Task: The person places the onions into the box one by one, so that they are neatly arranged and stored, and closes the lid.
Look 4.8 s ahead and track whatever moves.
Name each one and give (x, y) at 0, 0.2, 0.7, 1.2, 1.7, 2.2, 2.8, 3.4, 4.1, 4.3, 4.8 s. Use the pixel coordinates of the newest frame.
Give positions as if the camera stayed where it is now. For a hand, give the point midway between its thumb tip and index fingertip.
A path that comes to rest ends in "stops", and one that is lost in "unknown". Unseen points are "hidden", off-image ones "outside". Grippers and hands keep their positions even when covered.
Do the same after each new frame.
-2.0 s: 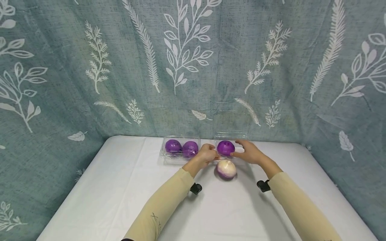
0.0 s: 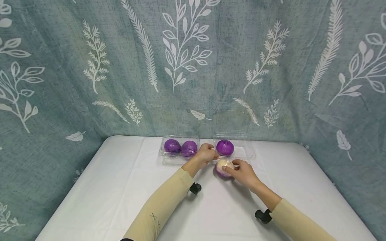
cream and purple onion: (225, 169) (225, 169) (224, 168) (228, 167) (237, 160) (241, 153) (243, 148) stops
right hand: (229, 163) (228, 165) (227, 164) (232, 162) (240, 155) (245, 149) (246, 143) (244, 143) (242, 145) (242, 145) (250, 132)

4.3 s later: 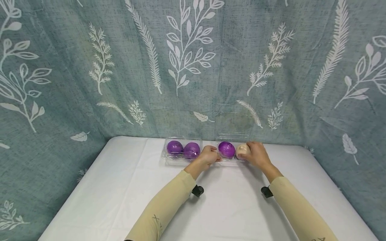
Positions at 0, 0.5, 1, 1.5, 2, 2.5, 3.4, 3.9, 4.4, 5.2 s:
right hand: (245, 147) (253, 134) (256, 122) (261, 122) (264, 128) (263, 136) (262, 150) (261, 155) stops

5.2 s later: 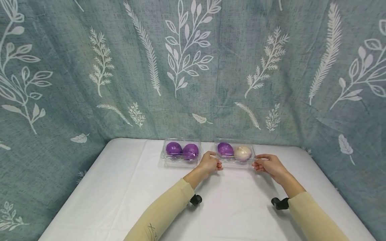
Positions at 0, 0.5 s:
right hand: (257, 156) (266, 153)

